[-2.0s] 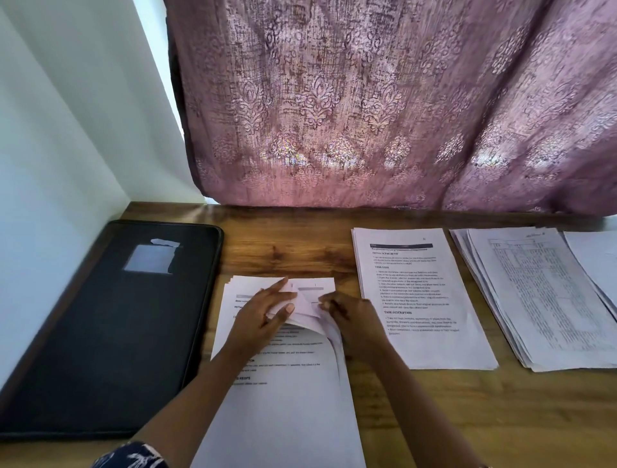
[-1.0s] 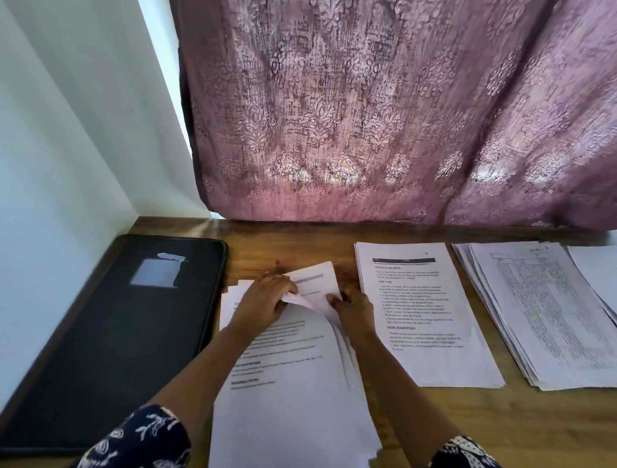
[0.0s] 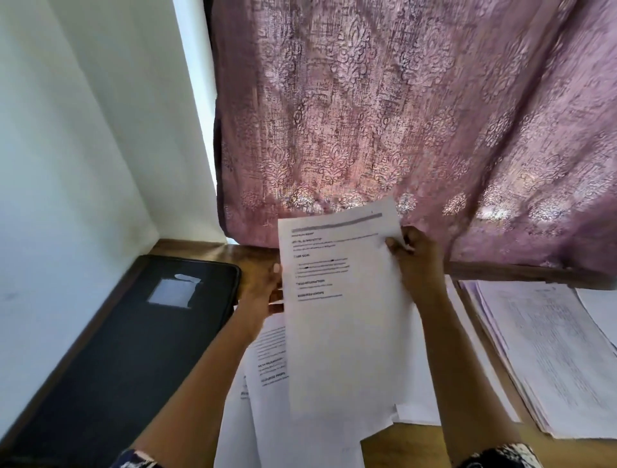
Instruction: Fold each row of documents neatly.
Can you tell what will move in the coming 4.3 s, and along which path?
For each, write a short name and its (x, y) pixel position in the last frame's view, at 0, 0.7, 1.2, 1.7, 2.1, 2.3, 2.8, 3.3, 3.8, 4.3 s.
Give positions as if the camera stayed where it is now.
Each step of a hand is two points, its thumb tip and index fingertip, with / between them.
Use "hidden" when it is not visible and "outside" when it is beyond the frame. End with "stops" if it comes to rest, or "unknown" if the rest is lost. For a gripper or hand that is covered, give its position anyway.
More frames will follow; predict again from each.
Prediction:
loose stack of printed pages: (307, 432) (307, 432) (293, 399) (299, 364) (295, 360) (299, 359) (304, 332) (304, 330) (288, 331) (288, 331)
creased printed sheet: (345, 309) (179, 413) (158, 406) (158, 406) (158, 406) (158, 406) (158, 406) (158, 406) (193, 415) (285, 434)
left hand: (286, 263)/(293, 264) (216, 349)/(190, 323) outside/(292, 386) (283, 450)/(294, 377) (282, 430)/(277, 377) (281, 442)/(286, 372) (320, 409)/(318, 367) (299, 376)/(295, 331) (205, 367)/(182, 347) (309, 339)/(299, 308)
right hand: (387, 240)/(388, 239) (238, 332)/(246, 327) (307, 342)/(327, 318) (321, 331)/(339, 310) (306, 350)/(328, 322) (326, 315)/(340, 299) (315, 287)/(326, 263) (312, 279)/(320, 261) (246, 361)/(255, 362) (325, 361)/(343, 352)

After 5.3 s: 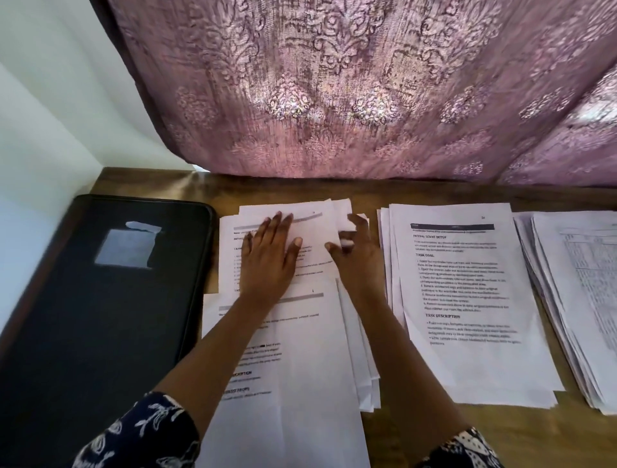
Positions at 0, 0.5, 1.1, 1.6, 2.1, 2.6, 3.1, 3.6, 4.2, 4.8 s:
loose stack of printed pages: (308, 265) (301, 271) (305, 267) (306, 270) (308, 270) (309, 271) (309, 271) (313, 263) (308, 282) (308, 282)
creased printed sheet: (284, 376) (284, 376) (284, 376) (284, 376) (284, 376) (284, 376) (284, 376) (284, 376) (296, 389) (298, 386)
printed sheet with grey header: hidden hidden hidden hidden hidden hidden (331, 222) (363, 219) (481, 247) (456, 288)
left hand: (298, 238)/(288, 212) (298, 244)/(293, 224) (297, 238)/(290, 221) (293, 241)/(288, 212) (295, 238)/(289, 214) (298, 242)/(291, 213) (296, 240)/(294, 219) (307, 230)/(304, 214) (315, 299)/(299, 247) (316, 298)/(308, 276)
right hand: (327, 240)/(345, 216) (322, 238)/(322, 215) (322, 245)/(324, 236) (320, 236)/(323, 234) (331, 243)/(340, 215) (329, 242)/(337, 213) (335, 245)/(353, 238) (382, 189)/(389, 189) (560, 160)/(573, 156) (522, 228)/(533, 238)

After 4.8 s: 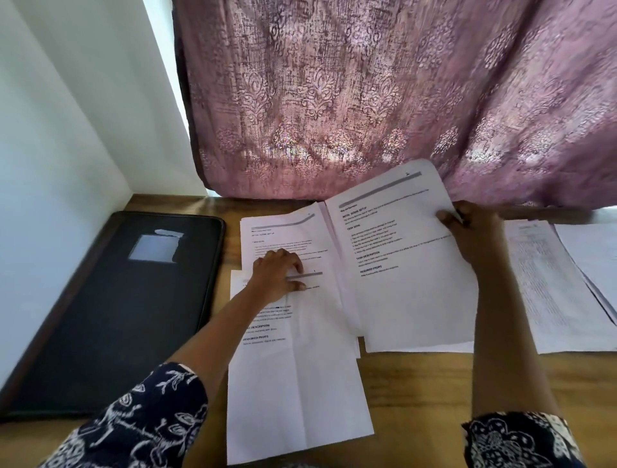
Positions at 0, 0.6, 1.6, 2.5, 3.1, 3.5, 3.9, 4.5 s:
loose stack of printed pages: (307, 253) (307, 253) (307, 253) (313, 239) (310, 242) (313, 234) (318, 240) (320, 236)
creased printed sheet: (294, 357) (304, 361) (271, 353) stops
printed sheet with grey header: (405, 261) (387, 270) hidden hidden hidden hidden hidden hidden
left hand: (307, 284)/(299, 268) (289, 273)/(290, 269) (294, 258)/(290, 247) (305, 232)/(297, 206) (298, 244)/(294, 225) (303, 243)/(297, 228) (304, 251)/(298, 233) (311, 248)/(289, 214)
right hand: (436, 212)/(447, 221) (410, 224)/(425, 240) (325, 240)/(329, 235) (338, 228)/(332, 213) (316, 250)/(322, 227) (316, 253)/(312, 250) (319, 247)/(322, 226) (323, 229)/(326, 235)

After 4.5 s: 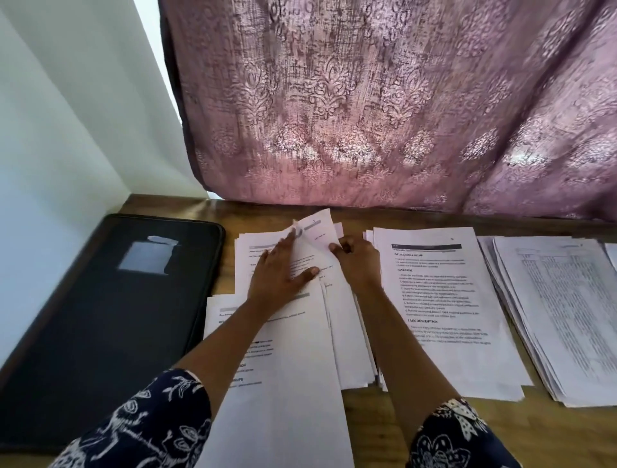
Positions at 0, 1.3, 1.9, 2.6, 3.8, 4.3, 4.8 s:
loose stack of printed pages: (323, 275) (264, 346) (264, 346) (264, 346) (313, 274) (320, 277) (317, 280)
creased printed sheet: (275, 374) (271, 402) (267, 413) (280, 402) (277, 378) stops
printed sheet with grey header: (321, 229) (416, 322) (406, 318) (332, 370) hidden hidden hidden
left hand: (317, 264)/(295, 225) (302, 324)/(299, 296) (286, 326)/(288, 322) (293, 300)/(298, 284) (296, 246)/(295, 228) (290, 245)/(305, 246) (299, 250)/(308, 249)
right hand: (333, 242)/(335, 249) (447, 239)/(455, 245) (436, 246)/(443, 252) (329, 346)/(317, 354) (321, 284)/(314, 252) (330, 265)/(335, 238) (323, 270)/(318, 258)

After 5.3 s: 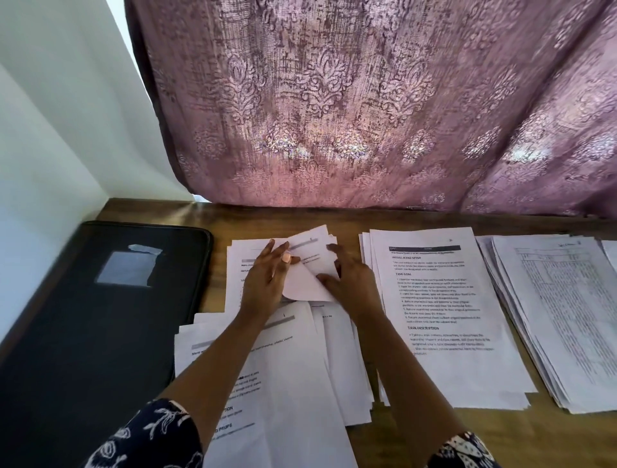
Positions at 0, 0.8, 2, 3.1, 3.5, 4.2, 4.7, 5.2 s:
loose stack of printed pages: (313, 294) (312, 302) (316, 345) (316, 345) (316, 345) (316, 345) (307, 343) (312, 335)
creased printed sheet: (272, 391) (272, 391) (284, 424) outside (263, 433) (254, 438) stops
printed sheet with grey header: hidden (342, 268) (458, 257) (374, 327) hidden hidden hidden hidden
printed sheet with curled corner: hidden hidden (395, 347) (395, 347) (395, 347) (398, 292) (392, 300) (368, 307)
left hand: (286, 252)/(300, 252) (301, 259)/(285, 229) (320, 335)/(305, 299) (276, 316)/(272, 286) (287, 300)/(286, 276) (294, 309)/(287, 292) (285, 307)/(278, 286) (283, 306)/(275, 286)
right hand: (320, 271)/(329, 241) (336, 253)/(336, 266) (535, 190)/(539, 185) (402, 262)/(390, 259) (325, 334)/(317, 336) (378, 299)/(394, 276) (379, 308)/(393, 281) (385, 292)/(382, 267)

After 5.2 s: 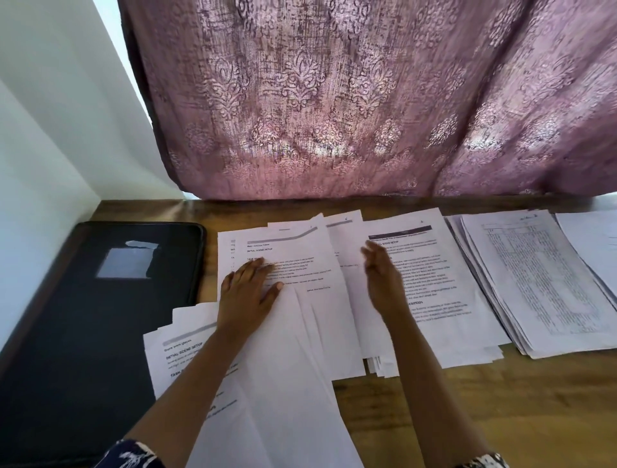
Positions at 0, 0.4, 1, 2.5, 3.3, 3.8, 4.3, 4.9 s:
loose stack of printed pages: (304, 280) (301, 278) (285, 275) (265, 267) (274, 268) (275, 269) (268, 271) (274, 267)
printed sheet with curled corner: (352, 272) (352, 288) (309, 264) hidden hidden hidden hidden hidden
left hand: (277, 282)/(269, 268) (272, 273)/(265, 261) (285, 266)/(280, 251) (272, 259)/(279, 246) (276, 266)/(279, 253) (274, 264)/(279, 252) (274, 261)/(279, 253) (264, 260)/(265, 237)
right hand: (368, 263)/(364, 242) (357, 262)/(354, 252) (332, 273)/(324, 268) (289, 283)/(287, 267) (296, 264)/(307, 233) (295, 252)/(308, 241) (284, 264)/(285, 261) (301, 270)/(301, 236)

